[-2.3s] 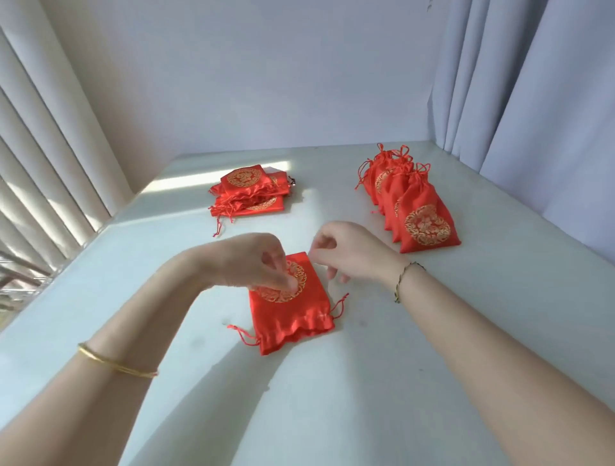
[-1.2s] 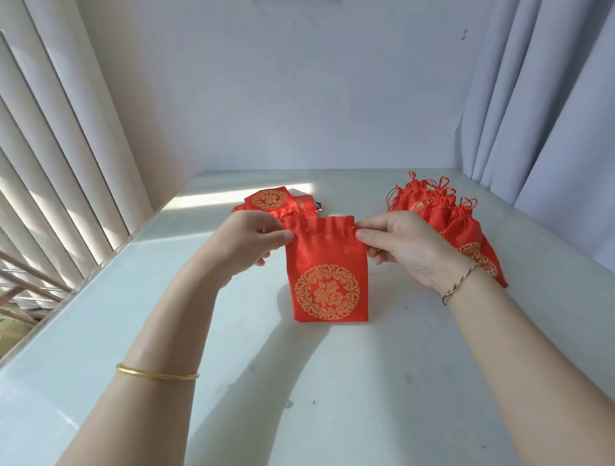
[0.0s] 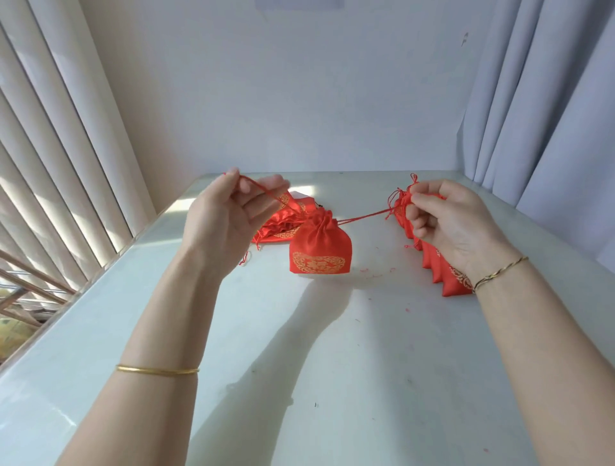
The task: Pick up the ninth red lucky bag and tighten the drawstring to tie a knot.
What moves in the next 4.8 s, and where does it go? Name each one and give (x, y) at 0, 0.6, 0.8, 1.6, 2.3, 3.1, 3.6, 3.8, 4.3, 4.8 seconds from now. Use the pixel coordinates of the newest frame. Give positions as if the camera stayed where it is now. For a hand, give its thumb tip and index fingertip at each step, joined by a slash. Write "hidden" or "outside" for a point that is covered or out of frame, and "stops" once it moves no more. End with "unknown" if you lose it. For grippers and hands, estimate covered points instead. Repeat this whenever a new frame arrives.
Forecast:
red drawstring bag with gold emblem: (320, 247) (321, 286) (314, 279) (341, 277) (336, 258) (322, 257) (343, 282) (334, 274) (316, 270) (319, 273)
left hand: (243, 174)/(248, 190) (347, 214)/(350, 231) (332, 200)/(340, 215) (334, 210)/(355, 194) (306, 192)/(316, 190) (292, 178)/(304, 202) (338, 214)/(340, 226) (323, 201)/(330, 211) (313, 205)/(318, 212) (313, 226)/(309, 183)
right hand: (410, 196)/(415, 190) (360, 167)/(354, 166) (345, 206)/(334, 203) (339, 212)/(327, 215) (361, 192)/(363, 208) (375, 178)/(381, 202) (356, 181)/(336, 193) (348, 216)/(339, 206) (316, 219)/(320, 211) (327, 218)/(321, 224)

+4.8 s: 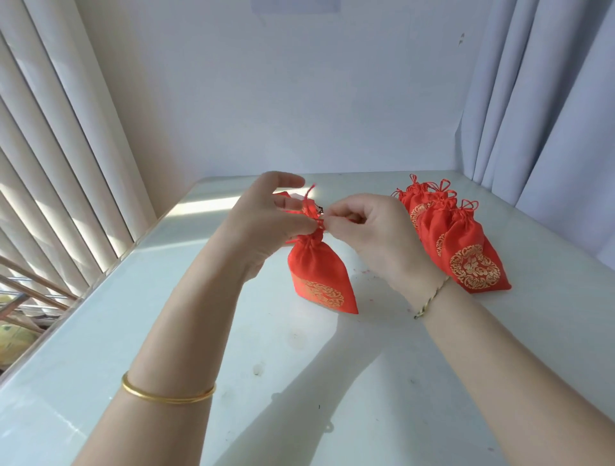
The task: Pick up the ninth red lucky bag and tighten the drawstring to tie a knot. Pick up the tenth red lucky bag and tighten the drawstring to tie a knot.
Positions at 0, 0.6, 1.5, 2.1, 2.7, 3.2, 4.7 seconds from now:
red drawstring bag with gold emblem: (321, 275) (334, 270) (385, 255) (582, 289) (553, 270) (556, 278) (462, 262)
red drawstring bag with gold emblem: hidden hidden (265, 207) (265, 207) (265, 207) (265, 207) (281, 177)
left hand: (314, 228)/(309, 186) (311, 211)/(329, 213) (321, 217)/(324, 221) (468, 255)/(455, 251) (460, 258)/(445, 240) (457, 262)/(434, 242) (240, 154)/(248, 152)
right hand: (327, 220)/(322, 226) (330, 215)/(334, 219) (359, 210)/(355, 214) (484, 261)/(483, 246) (482, 264)/(491, 232) (482, 272)/(514, 232) (334, 246)/(332, 229)

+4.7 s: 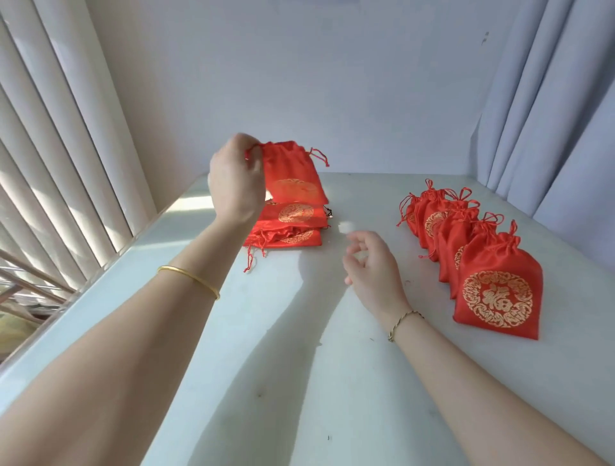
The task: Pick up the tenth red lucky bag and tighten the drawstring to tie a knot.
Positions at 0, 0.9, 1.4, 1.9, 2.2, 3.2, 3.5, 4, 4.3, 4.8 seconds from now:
red drawstring bag with gold emblem: (290, 176) (323, 261) (326, 257) (316, 248) (311, 236) (308, 297) (315, 290) (339, 301) (319, 314) (348, 255)
left hand: (249, 149)/(258, 149) (299, 223)/(308, 228) (275, 221)/(280, 220) (251, 191)/(256, 209) (204, 188)/(206, 213) (340, 198)/(339, 217) (333, 194)/(335, 201) (335, 219)/(358, 204) (330, 204)/(356, 187) (282, 181)/(305, 210)
right hand: (346, 254)/(344, 235) (364, 223)/(359, 232) (392, 229)/(382, 225) (399, 213)/(403, 223) (426, 192)/(423, 215) (356, 189)/(333, 197) (352, 206)/(354, 206) (350, 213)/(333, 217) (338, 216)/(327, 228) (396, 196)/(393, 219)

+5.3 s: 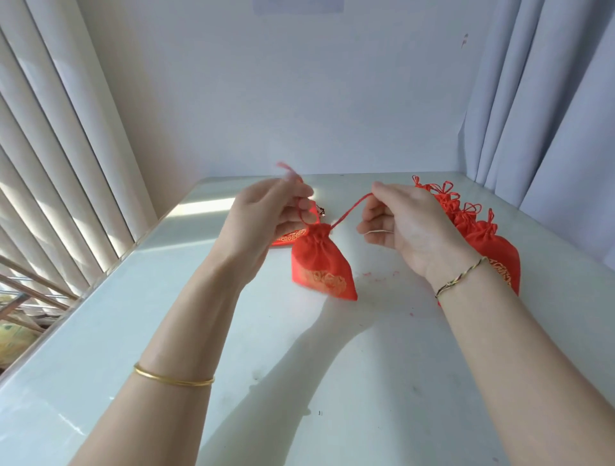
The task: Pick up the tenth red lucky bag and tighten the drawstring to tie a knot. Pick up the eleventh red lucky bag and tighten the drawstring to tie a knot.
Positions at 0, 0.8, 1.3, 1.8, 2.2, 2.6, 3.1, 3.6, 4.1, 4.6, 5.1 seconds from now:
red drawstring bag with gold emblem: (323, 263) (324, 265) (321, 275) (325, 279) (336, 261) (339, 260) (501, 289) (505, 284) (494, 284) (500, 276) (500, 276)
red drawstring bag with gold emblem: (293, 215) (293, 215) (293, 215) (293, 215) (293, 215) (293, 215) (293, 215) (293, 215) (293, 215) (293, 215) (288, 198)
left hand: (295, 180)/(310, 200) (309, 204)/(312, 212) (299, 219)/(298, 180) (309, 208)/(320, 213) (308, 211)/(307, 214) (304, 213)/(308, 219) (472, 289)/(443, 263) (454, 279)/(452, 266) (450, 287)/(446, 272) (271, 244)/(281, 227) (261, 209)/(274, 190)
right hand: (370, 185)/(367, 204) (310, 223)/(318, 216) (320, 221)/(314, 226) (320, 214)/(333, 222) (342, 221)/(340, 208) (351, 206)/(348, 204) (478, 263)/(478, 263) (495, 266)/(524, 258) (496, 271)/(511, 257) (333, 249)/(330, 235) (333, 251)/(332, 228)

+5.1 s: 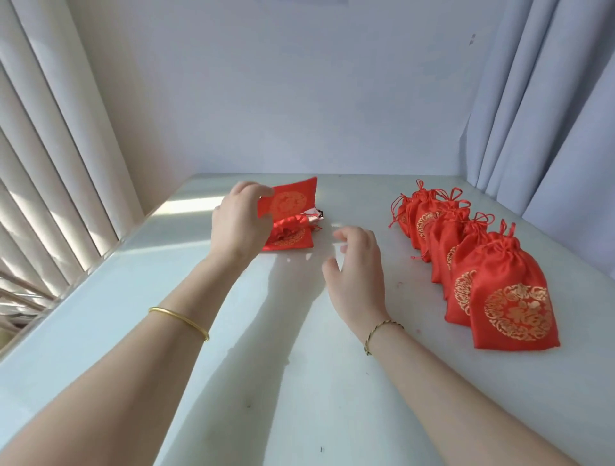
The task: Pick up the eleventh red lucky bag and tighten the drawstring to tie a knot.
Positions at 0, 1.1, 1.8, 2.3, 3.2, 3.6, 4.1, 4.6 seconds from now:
red drawstring bag with gold emblem: (286, 200) (295, 286) (323, 281) (310, 275) (293, 294) (300, 298) (294, 278) (338, 316)
left hand: (257, 211)/(271, 190) (295, 236)/(300, 225) (271, 246)/(280, 246) (251, 224)/(255, 236) (314, 190)/(328, 208) (328, 207)/(341, 223) (317, 212)/(329, 203) (327, 212)/(349, 189)
right hand: (334, 259)/(333, 234) (351, 204)/(340, 224) (365, 220)/(355, 233) (376, 220)/(378, 227) (363, 161)/(359, 191) (357, 172)/(334, 187) (332, 225)/(343, 253) (328, 215)/(312, 223)

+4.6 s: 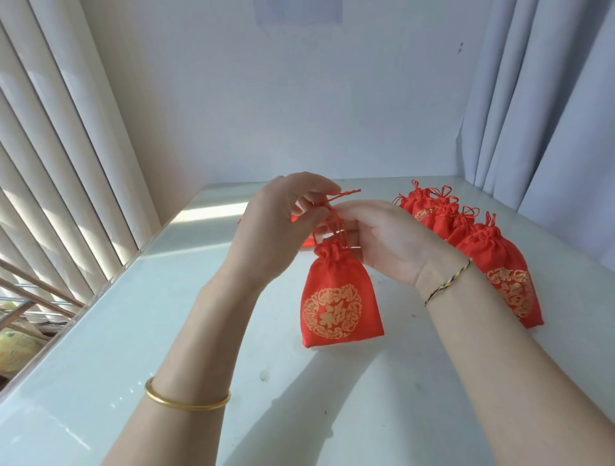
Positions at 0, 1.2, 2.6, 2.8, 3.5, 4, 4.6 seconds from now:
red drawstring bag with gold emblem: (337, 298) (315, 245) (320, 270) (317, 270) (311, 277) (312, 265) (335, 271)
left hand: (324, 209)/(340, 188) (268, 179)/(297, 192) (303, 209)/(309, 216) (300, 212)/(306, 218) (300, 215)/(312, 214) (316, 222)/(317, 222) (291, 221)/(291, 225)
right hand: (325, 212)/(312, 219) (374, 203)/(376, 222) (310, 224)/(308, 218) (309, 222)/(303, 217) (316, 223)/(326, 226) (314, 219)/(324, 227) (337, 216)/(340, 221)

